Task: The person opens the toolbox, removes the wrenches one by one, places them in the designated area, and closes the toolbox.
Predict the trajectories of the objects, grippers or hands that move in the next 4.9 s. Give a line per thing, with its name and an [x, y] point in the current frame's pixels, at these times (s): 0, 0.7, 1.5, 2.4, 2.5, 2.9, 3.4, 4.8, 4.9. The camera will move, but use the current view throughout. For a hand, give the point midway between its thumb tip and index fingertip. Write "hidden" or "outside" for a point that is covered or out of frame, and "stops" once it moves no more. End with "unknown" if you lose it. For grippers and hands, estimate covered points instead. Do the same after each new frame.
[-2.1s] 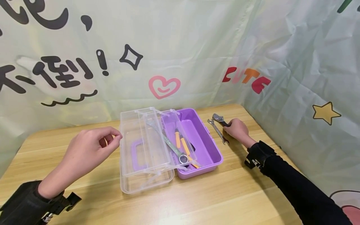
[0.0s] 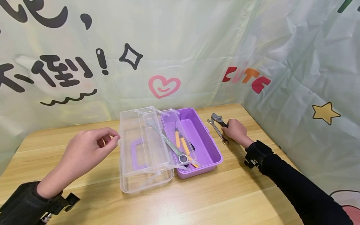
left hand: [123, 140] [123, 140] [123, 138] [118, 138] [118, 138] [119, 137] [117, 137] stops
right hand: [232, 130] [231, 129] [231, 127] [217, 114] [213, 110] [197, 109] [180, 131] [181, 148] [180, 147]

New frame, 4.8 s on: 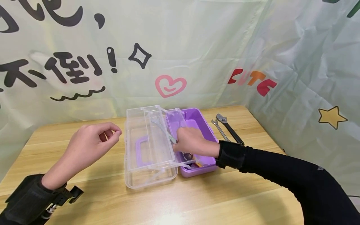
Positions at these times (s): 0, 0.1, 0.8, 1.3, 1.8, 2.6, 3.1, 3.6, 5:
large silver combination wrench: [173, 139] [172, 138] [179, 125] [180, 114] [183, 108] [203, 90] [217, 80] [229, 83] [242, 116]
right hand: [185, 147] [185, 146] [187, 129] [190, 117] [194, 108] [223, 93] [233, 90] [245, 95] [253, 125]

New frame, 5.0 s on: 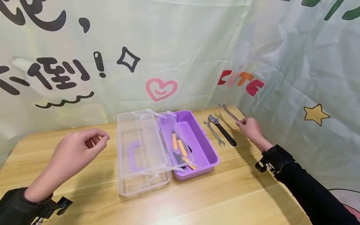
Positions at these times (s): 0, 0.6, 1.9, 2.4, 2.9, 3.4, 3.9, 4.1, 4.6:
large silver combination wrench: [233, 116] [230, 122] [229, 125] stops
left hand: [113, 140] [111, 140] [112, 131] [115, 135] [120, 137] stops
right hand: [244, 124] [242, 129] [240, 132] [241, 134] stops

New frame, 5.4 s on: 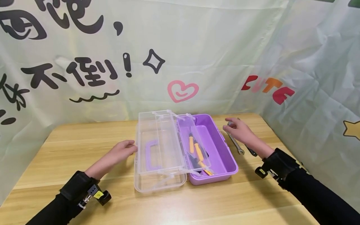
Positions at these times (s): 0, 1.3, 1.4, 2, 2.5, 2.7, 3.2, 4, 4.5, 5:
purple toolbox with clear lid: [190, 150] [190, 150] [190, 150] [182, 150] [178, 150] stops
left hand: [142, 145] [144, 152] [144, 152] [139, 151] [132, 151] [134, 150] [132, 143] [133, 141] [131, 137] [134, 131]
right hand: [231, 123] [224, 135] [224, 135] [217, 139] [213, 139] [213, 139] [213, 140] [213, 139] [213, 139] [212, 142]

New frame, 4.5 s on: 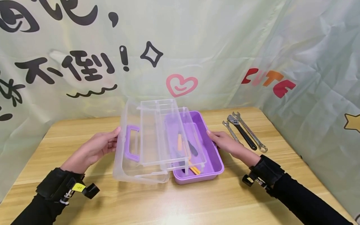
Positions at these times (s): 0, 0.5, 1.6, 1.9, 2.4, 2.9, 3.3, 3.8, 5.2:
purple toolbox with clear lid: [177, 144] [178, 144] [179, 143] [181, 143] [182, 143] [184, 143] [184, 143] [186, 143] [187, 145]
left hand: [130, 133] [133, 126] [145, 116] [150, 114] [160, 112] [177, 111] [186, 112] [195, 114] [206, 121]

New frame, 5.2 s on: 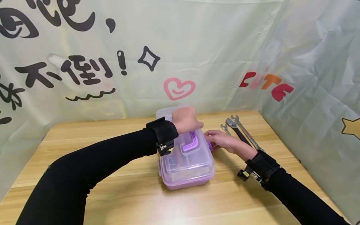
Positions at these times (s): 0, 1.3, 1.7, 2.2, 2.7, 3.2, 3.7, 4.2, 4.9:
left hand: [203, 124] [202, 123] [170, 118] [151, 138] [163, 143] [166, 146] stops
right hand: [208, 138] [210, 137] [213, 133] [212, 126] [212, 126] [210, 131] [209, 134] [208, 134] [207, 137]

